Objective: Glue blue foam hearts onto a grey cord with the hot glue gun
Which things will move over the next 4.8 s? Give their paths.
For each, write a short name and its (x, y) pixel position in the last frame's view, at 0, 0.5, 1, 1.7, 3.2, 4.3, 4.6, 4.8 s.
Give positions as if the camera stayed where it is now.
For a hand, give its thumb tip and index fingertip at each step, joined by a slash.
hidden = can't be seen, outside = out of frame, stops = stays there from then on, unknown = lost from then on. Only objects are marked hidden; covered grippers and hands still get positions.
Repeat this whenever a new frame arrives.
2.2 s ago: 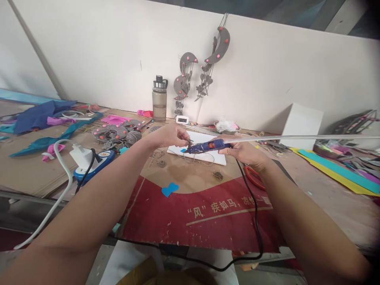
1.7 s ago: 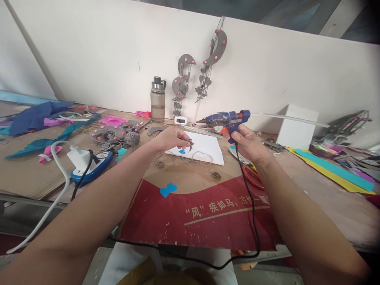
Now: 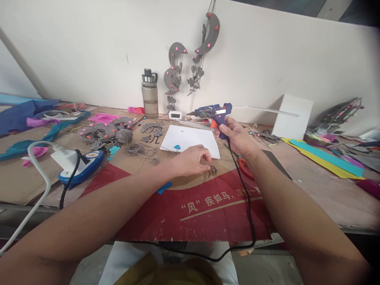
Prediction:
blue hot glue gun: (214, 112) (218, 109) (214, 112) (213, 113) (230, 104) (227, 106) (223, 109) (216, 112)
grey-brown scrap clump: (213, 169) (209, 165) (208, 167) (209, 176) (215, 180) (219, 168) (222, 170) (222, 170)
left hand: (208, 167)/(211, 164) (202, 164)/(214, 164) (201, 164)/(214, 172) (211, 171)/(210, 168) (213, 173)/(217, 178) (218, 173)/(217, 174) (223, 175)/(214, 167) (207, 131)/(203, 135)
right hand: (221, 126)/(220, 126) (226, 120)/(223, 127) (222, 123)/(219, 126) (220, 124)/(219, 128) (234, 114)/(222, 123) (232, 115)/(220, 125) (231, 116)/(219, 125) (228, 116)/(217, 126)

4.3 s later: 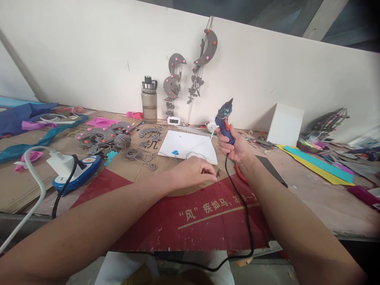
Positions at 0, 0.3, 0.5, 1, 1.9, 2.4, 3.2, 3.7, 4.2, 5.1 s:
blue hot glue gun: (224, 114) (220, 117) (214, 120) (200, 125) (202, 123) (200, 126) (201, 121) (199, 124) (198, 124) (201, 120)
left hand: (216, 179)/(215, 181) (221, 181)/(212, 173) (205, 138)/(201, 141) (191, 127)/(188, 128) (184, 131)/(182, 133) (191, 129)/(188, 130) (188, 126)/(186, 130) (193, 127)/(191, 119) (190, 127)/(191, 127) (194, 125)/(193, 124)
right hand: (229, 123)/(218, 131) (228, 123)/(216, 132) (225, 123)/(215, 133) (209, 133)/(206, 143) (211, 129)/(206, 139) (207, 134)/(204, 144) (210, 128)/(202, 138) (206, 133)/(201, 142) stops

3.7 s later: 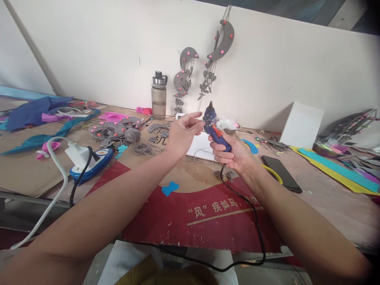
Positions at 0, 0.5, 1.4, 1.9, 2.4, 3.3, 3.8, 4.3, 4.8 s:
blue hot glue gun: (211, 121) (211, 121) (212, 117) (212, 118) (214, 116) (208, 121) (206, 122) (219, 113) (211, 117)
left hand: (205, 123)/(203, 115) (202, 124)/(204, 123) (206, 122)/(205, 121) (207, 124)/(205, 124) (208, 126)/(204, 130) (204, 126)/(202, 127) (201, 129)/(201, 129) (202, 127)/(199, 130) (206, 132)/(204, 127)
right hand: (218, 130)/(212, 140) (218, 130)/(211, 140) (219, 130)/(211, 137) (219, 128)/(209, 139) (224, 123)/(211, 136) (215, 129)/(206, 142) (214, 128)/(207, 143) (221, 124)/(214, 136) (218, 126)/(209, 138)

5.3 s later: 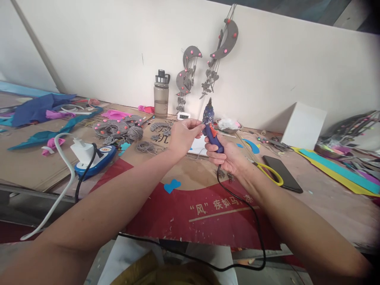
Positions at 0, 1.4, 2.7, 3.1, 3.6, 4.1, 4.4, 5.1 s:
blue hot glue gun: (209, 119) (214, 121) (211, 137) stops
grey-brown scrap clump: (231, 177) (231, 177) (231, 177) (231, 177) (231, 173) (225, 172) (223, 169) (186, 232)
grey-brown scrap clump: (221, 174) (221, 174) (221, 174) (221, 174) (221, 174) (220, 171) (219, 169) (183, 240)
left hand: (205, 126)/(204, 128) (193, 138)/(188, 138) (205, 139)/(203, 142) (194, 143)/(198, 140) stops
right hand: (215, 131)/(208, 141) (218, 124)/(217, 132) (206, 138)/(205, 139) (216, 138)/(216, 140) (232, 175)/(226, 175) (226, 168)/(216, 170) (222, 173)/(214, 170) (194, 231)/(178, 235)

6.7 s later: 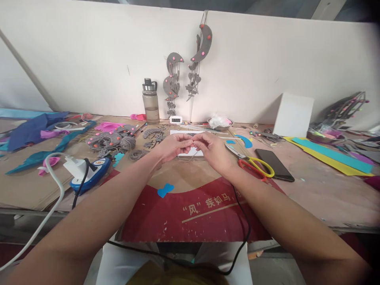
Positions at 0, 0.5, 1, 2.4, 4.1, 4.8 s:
thin grey cord: (195, 153) (195, 153) (195, 153) (195, 153) (195, 153) (181, 162)
left hand: (195, 142)/(195, 142) (196, 150)/(195, 147) (196, 142)/(193, 139) (197, 140)/(195, 139) (171, 153)/(170, 150) (170, 133)/(166, 139)
right hand: (196, 142)/(191, 143) (197, 146)/(194, 153) (195, 144)/(194, 142) (194, 142)/(197, 143) (211, 148)/(215, 147) (191, 149)/(191, 155)

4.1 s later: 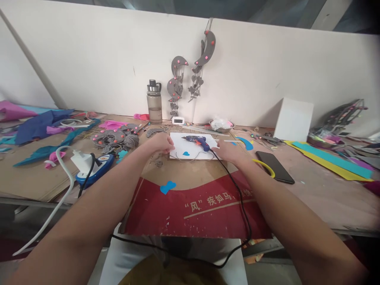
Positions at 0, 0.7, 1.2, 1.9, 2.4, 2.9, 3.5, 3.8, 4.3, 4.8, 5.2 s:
thin grey cord: (198, 154) (186, 159) (182, 160) (185, 154) (197, 143) (181, 178) (186, 179) (189, 181) (192, 180) stops
small blue foam heart: (186, 154) (186, 154) (186, 154) (186, 154) (186, 154) (186, 154) (186, 154) (185, 154) (190, 146) (191, 144) (193, 144)
left hand: (173, 152)/(173, 149) (173, 133)/(169, 138) (174, 154)/(173, 153) (175, 152)/(170, 154) (174, 153)/(170, 155) (173, 152)/(174, 152) (184, 155)/(185, 153) (182, 156)/(183, 153) (192, 145)/(190, 144) (194, 144)/(191, 143) (194, 145)/(191, 147)
right hand: (212, 148)/(217, 148) (193, 148)/(194, 154) (194, 158)/(193, 159) (197, 149)/(198, 151) (217, 108)/(228, 110) (195, 145)/(197, 148) (193, 155)/(192, 161) (188, 147)/(185, 151) (196, 148)/(191, 142) (193, 145)/(194, 145) (195, 147)/(197, 147)

